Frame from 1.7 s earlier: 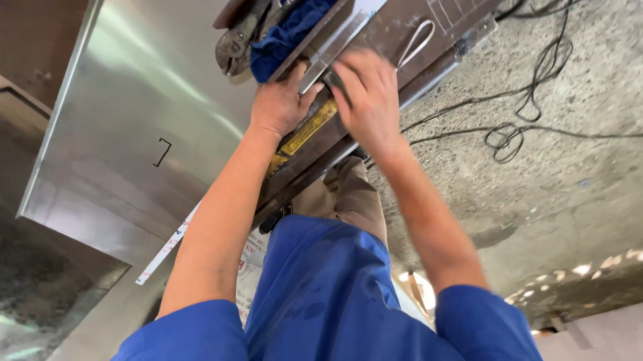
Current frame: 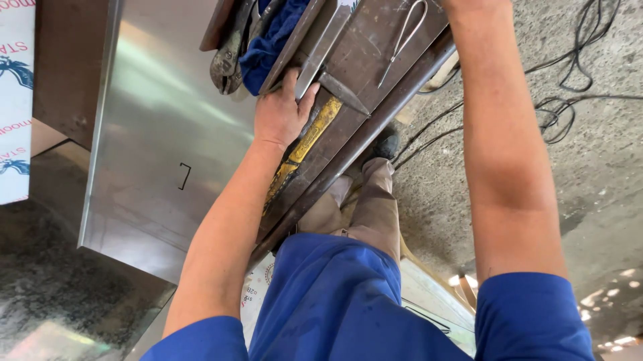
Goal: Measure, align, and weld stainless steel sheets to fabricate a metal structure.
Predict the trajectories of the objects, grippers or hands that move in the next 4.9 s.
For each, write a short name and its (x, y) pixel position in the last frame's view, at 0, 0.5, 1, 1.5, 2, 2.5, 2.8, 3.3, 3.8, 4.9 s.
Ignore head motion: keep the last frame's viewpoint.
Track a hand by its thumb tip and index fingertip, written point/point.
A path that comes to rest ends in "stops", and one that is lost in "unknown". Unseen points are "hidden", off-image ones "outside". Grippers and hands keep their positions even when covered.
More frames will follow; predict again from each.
black welding electrode holder: hidden hidden hidden (467, 157) (385, 191) (373, 184) (366, 179) (363, 178) stops
left hand: (316, 87)/(300, 69) (300, 90)/(315, 65) (296, 91)/(299, 64) (294, 83)/(283, 97) (288, 82)/(283, 97) (285, 83)/(284, 92) (285, 82)/(284, 92) (288, 82)/(286, 91) (289, 82)/(287, 90) (289, 86)/(290, 85)

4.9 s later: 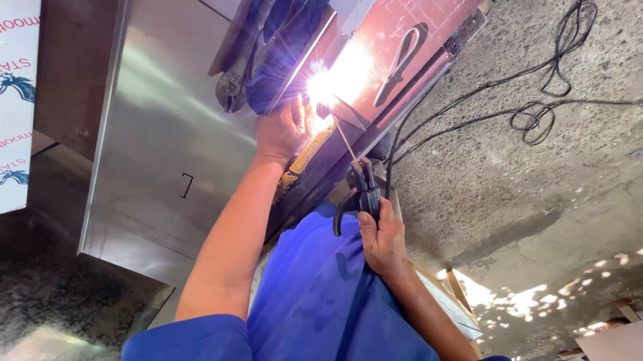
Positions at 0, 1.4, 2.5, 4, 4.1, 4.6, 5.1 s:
black welding electrode holder: (367, 193) outside outside stops
blue cloth rag: (276, 65) (276, 65) (270, 78) (301, 103) stops
stainless steel sheet with bracket mark: (173, 165) (173, 165) (173, 165) (173, 165) (173, 165) (136, 160) (130, 154)
left hand: (297, 104)/(298, 104) (305, 86)/(300, 100) (255, 84)/(260, 82) (187, 80)/(179, 80) (176, 61)/(161, 61) outside outside
right hand: (360, 213)/(369, 201) outside (307, 57)/(302, 32) (295, 11)/(301, 9) outside outside outside

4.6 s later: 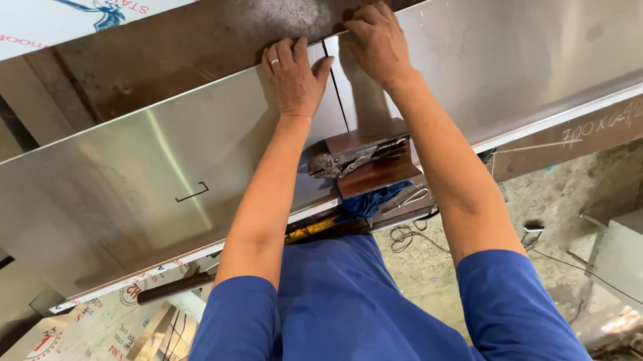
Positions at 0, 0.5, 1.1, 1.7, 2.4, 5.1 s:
plain stainless steel sheet: (502, 65) (472, 46) (478, 36) (484, 34) (479, 29) (489, 142)
left hand: (331, 60)/(304, 40) (331, 47)/(304, 36) (331, 45)/(304, 32) (344, 72)/(338, 60) (341, 96)/(338, 64) (353, 93)/(349, 88)
right hand: (351, 45)/(347, 20) (343, 32)/(344, 23) (341, 29)/(341, 18) (339, 30)/(339, 18) (337, 30)/(338, 24) (383, 203)/(406, 177)

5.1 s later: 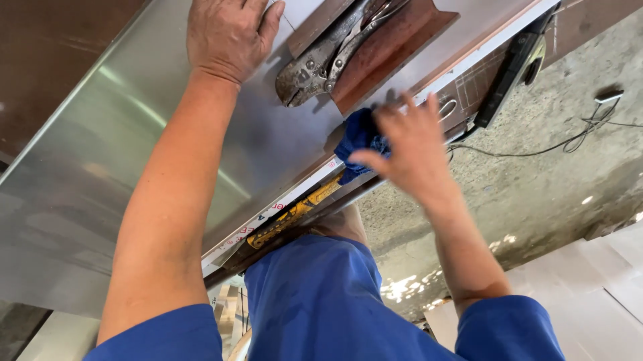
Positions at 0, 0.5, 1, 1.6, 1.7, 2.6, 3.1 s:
left hand: (271, 10)/(262, 4) (270, 7)/(263, 5) (271, 4)/outside (268, 8)/outside (268, 8)/outside unknown
right hand: (353, 156)/(378, 112) (358, 128)/(386, 107) (362, 122)/(380, 76) (355, 116)/(368, 76) (356, 116)/(368, 76) (384, 172)/(389, 171) (373, 116)/(399, 89)

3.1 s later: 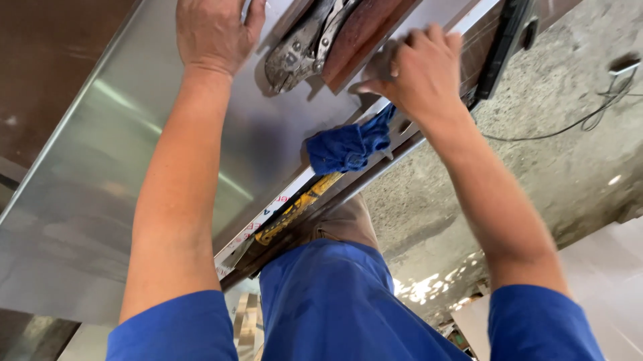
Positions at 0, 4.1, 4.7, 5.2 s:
right hand: (364, 101)/(388, 71) (375, 91)/(374, 41) (383, 147)/(395, 165) (348, 160)/(366, 170)

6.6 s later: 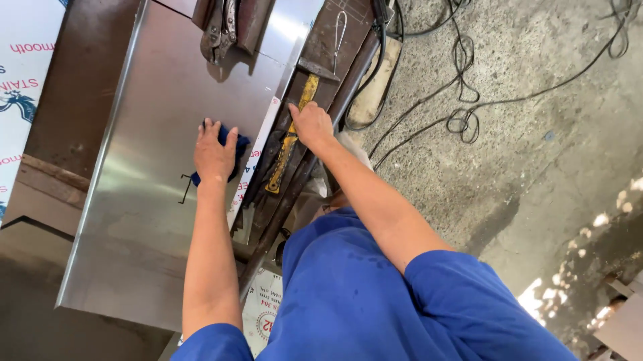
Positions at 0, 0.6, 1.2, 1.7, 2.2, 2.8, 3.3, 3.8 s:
stainless steel sheet with bracket mark: (166, 175) (166, 175) (166, 175) (166, 175) (131, 176) (121, 167) (111, 159) (111, 159)
plain stainless steel sheet: (289, 25) (289, 25) (289, 25) (289, 25) outside outside outside outside
left hand: (235, 129)/(217, 122) (238, 133)/(225, 122) (202, 42)/(194, 16) (197, 46)/(186, 19) (172, 11)/(154, 12) outside/(145, 13) outside/(138, 2) outside/(153, 7)
right hand: (291, 105)/(310, 115) (304, 110)/(321, 127) (302, 106)/(313, 106) outside outside outside outside outside

